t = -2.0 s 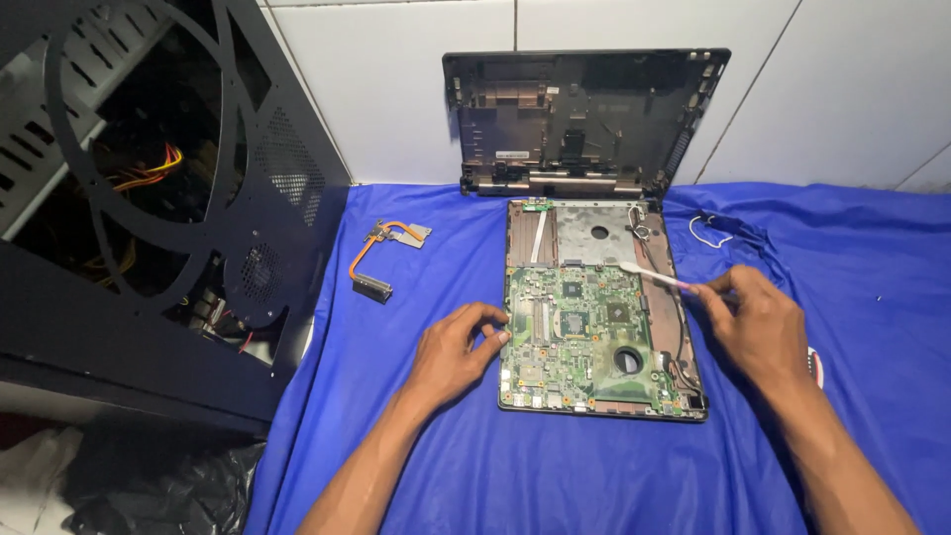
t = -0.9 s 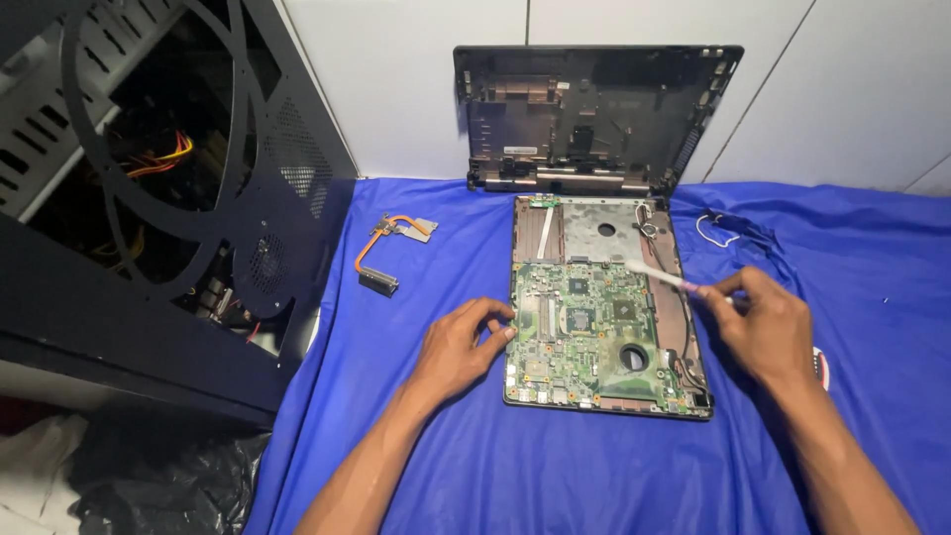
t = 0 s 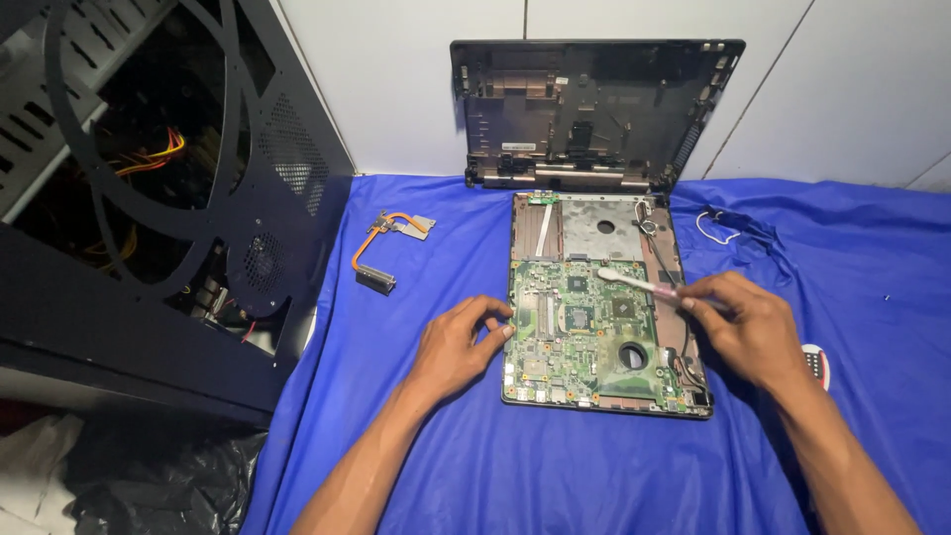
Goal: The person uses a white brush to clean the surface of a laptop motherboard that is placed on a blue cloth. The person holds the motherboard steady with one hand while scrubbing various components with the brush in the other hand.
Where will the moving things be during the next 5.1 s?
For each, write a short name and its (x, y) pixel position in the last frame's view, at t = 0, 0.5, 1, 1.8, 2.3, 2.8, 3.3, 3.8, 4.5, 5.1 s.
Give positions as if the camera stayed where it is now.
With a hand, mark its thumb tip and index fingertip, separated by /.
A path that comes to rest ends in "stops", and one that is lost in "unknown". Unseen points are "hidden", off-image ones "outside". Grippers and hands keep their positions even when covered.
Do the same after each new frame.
white and pink toothbrush: (657, 290) (651, 287) (637, 286) (670, 296) (684, 285) (688, 293) (703, 298) (687, 291) (687, 282) (676, 288)
right hand: (688, 302)/(686, 292) (681, 307)/(665, 289) (673, 307)/(645, 285) (709, 302)/(705, 296) (720, 299)/(713, 290) (707, 297)/(715, 296) (725, 294)/(739, 296) (706, 293)/(722, 292) (713, 291)/(724, 290) (702, 295)/(713, 292)

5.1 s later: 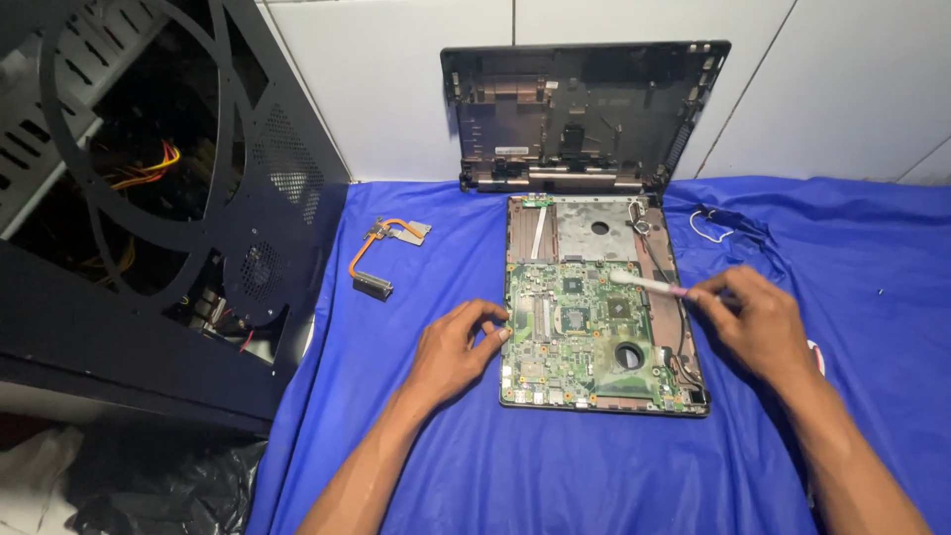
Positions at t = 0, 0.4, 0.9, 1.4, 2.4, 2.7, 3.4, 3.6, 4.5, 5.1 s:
white and pink toothbrush: (670, 288) (676, 278) (687, 281) (696, 295) (669, 289) (671, 296) (666, 291) stops
right hand: (696, 295)/(707, 292) (696, 292)/(709, 293) (711, 296)/(720, 293) (718, 293)/(736, 296) (690, 293)/(711, 295) (694, 296)/(712, 298) (688, 298)/(705, 299) stops

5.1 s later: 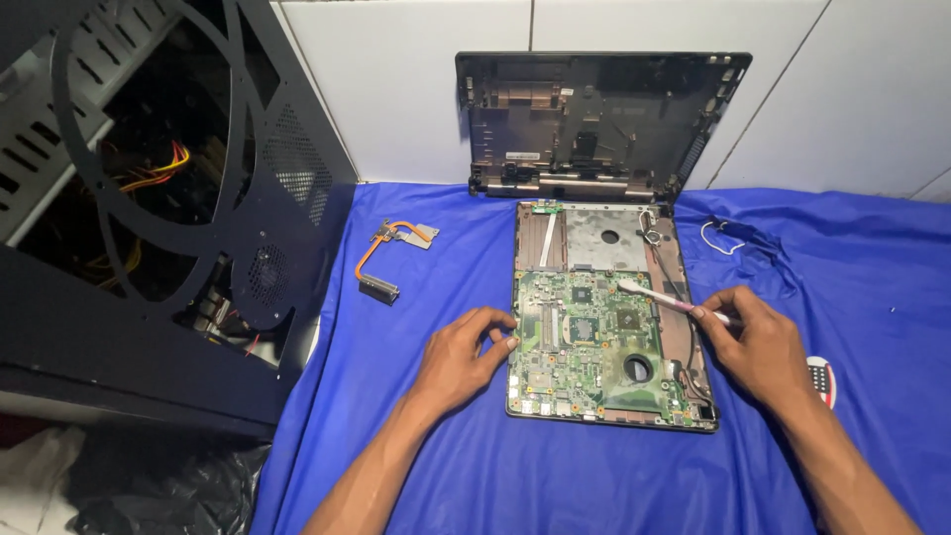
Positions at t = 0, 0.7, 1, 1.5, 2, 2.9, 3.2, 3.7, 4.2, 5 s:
white and pink toothbrush: (673, 303) (675, 304) (674, 305) (674, 304) (678, 304) (672, 304) (681, 302) (659, 311) (652, 312) (662, 310)
left hand: (511, 341)/(511, 326) (512, 341)/(511, 327) (511, 341)/(511, 327) (511, 342)/(512, 327) (511, 343)/(510, 329) (510, 343)/(510, 329) (511, 342)/(510, 329) (510, 342)/(509, 329) (511, 342)/(510, 329) (463, 308)/(482, 272)
right hand: (698, 317)/(711, 313) (698, 316)/(706, 314) (700, 317)/(706, 314) (698, 317)/(705, 314) (706, 316)/(703, 305) (706, 314)/(696, 302) (715, 315)/(704, 302) (691, 319)/(681, 308) (687, 324)/(674, 311) (696, 321)/(684, 307)

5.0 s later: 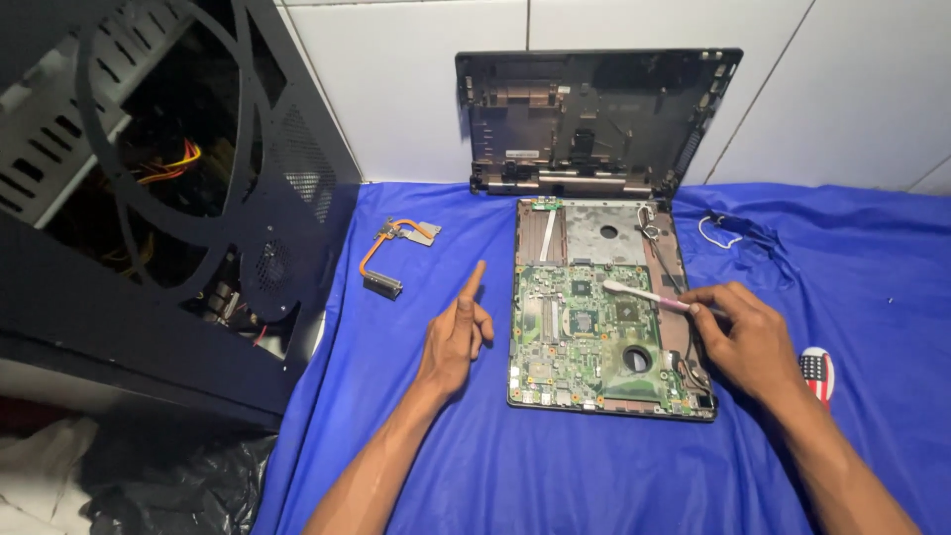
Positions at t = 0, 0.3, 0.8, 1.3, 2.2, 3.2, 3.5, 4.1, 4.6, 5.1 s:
white and pink toothbrush: (661, 300) (662, 300) (661, 301) (662, 300) (662, 301) (608, 292) (586, 280) (620, 307) (628, 335) (625, 350)
left hand: (465, 297)/(483, 265) (470, 300)/(457, 256) (501, 313)/(491, 272) (507, 315)/(485, 268) (511, 319)/(484, 264) (538, 365)/(525, 302) stops
right hand: (695, 311)/(683, 297) (694, 310)/(683, 298) (694, 310)/(683, 297) (694, 311)/(685, 297) (694, 312)/(684, 298) (628, 304)/(618, 294) (614, 295)/(600, 287) (647, 309)/(646, 307) (657, 307)/(677, 329) (649, 318)/(680, 334)

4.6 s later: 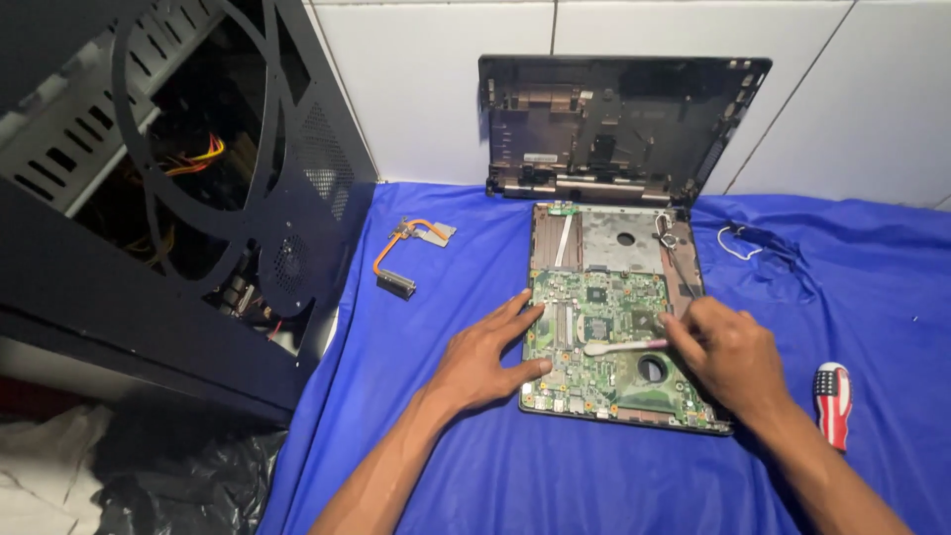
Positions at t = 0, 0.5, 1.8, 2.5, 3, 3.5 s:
white and pink toothbrush: (645, 345) (642, 359) (533, 332) (513, 332) (520, 310) (523, 295)
left hand: (549, 366)/(543, 304) (549, 366)/(545, 306) (544, 336)/(523, 334) (511, 336)/(511, 329) (505, 317)/(521, 300) (511, 300)/(518, 296)
right hand: (675, 317)/(695, 340) (668, 328)/(699, 345) (569, 412)/(570, 377) (648, 340)/(664, 290) stops

